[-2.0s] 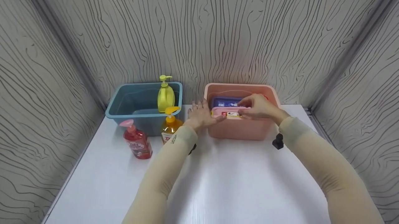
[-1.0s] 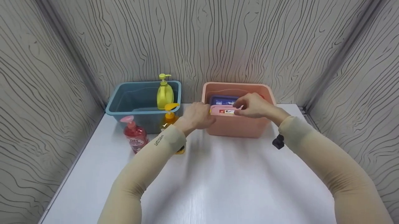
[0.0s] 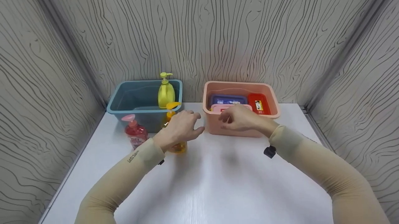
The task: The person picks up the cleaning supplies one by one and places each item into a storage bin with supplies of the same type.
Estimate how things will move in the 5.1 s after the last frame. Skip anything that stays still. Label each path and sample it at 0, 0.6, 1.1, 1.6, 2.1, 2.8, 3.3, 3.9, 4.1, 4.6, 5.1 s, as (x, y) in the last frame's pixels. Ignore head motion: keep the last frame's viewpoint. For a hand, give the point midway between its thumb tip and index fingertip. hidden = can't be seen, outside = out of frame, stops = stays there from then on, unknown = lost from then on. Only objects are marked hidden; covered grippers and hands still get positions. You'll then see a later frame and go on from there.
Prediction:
left hand: (208, 129) (194, 133) (177, 133) (151, 134) (138, 140) (142, 137) (145, 138) (143, 134) (143, 134) (143, 135) (143, 130)
right hand: (224, 130) (216, 132) (212, 133) (204, 128) (197, 109) (189, 102) (185, 103) (182, 104) stops

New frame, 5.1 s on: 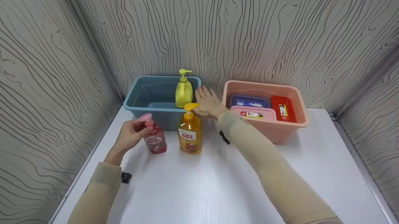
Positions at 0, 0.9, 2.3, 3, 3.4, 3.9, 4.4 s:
red dish soap pump bottle: (154, 137) (154, 138) (144, 117) (139, 90) (142, 81) (146, 78) (153, 86)
left hand: (158, 129) (159, 130) (145, 104) (138, 74) (143, 67) (146, 66) (153, 73)

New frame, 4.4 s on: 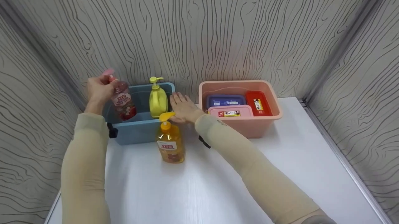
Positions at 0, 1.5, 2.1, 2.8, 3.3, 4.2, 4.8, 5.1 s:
red dish soap pump bottle: (123, 100) (132, 108) (129, 110) stops
left hand: (121, 85) (134, 101) (131, 104) (123, 101) (123, 100) (141, 115) (151, 125) (155, 129)

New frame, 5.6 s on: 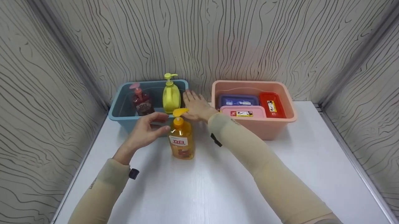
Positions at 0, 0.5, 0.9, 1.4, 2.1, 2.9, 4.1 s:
orange dish soap pump bottle: (181, 139) (181, 139) (181, 139) (181, 139) (182, 139) (182, 140) (168, 137)
left hand: (175, 128) (182, 129) (183, 127) (185, 127) (186, 126) (187, 127) (170, 122)

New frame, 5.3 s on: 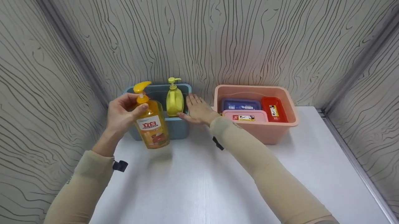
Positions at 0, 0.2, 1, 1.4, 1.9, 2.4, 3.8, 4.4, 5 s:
orange dish soap pump bottle: (152, 123) (148, 118) (142, 100) (143, 93) (145, 92) (147, 95) (150, 105) (151, 109) (155, 109)
left hand: (150, 106) (147, 100) (138, 79) (140, 73) (141, 72) (144, 77) (150, 95) (153, 100) (157, 102)

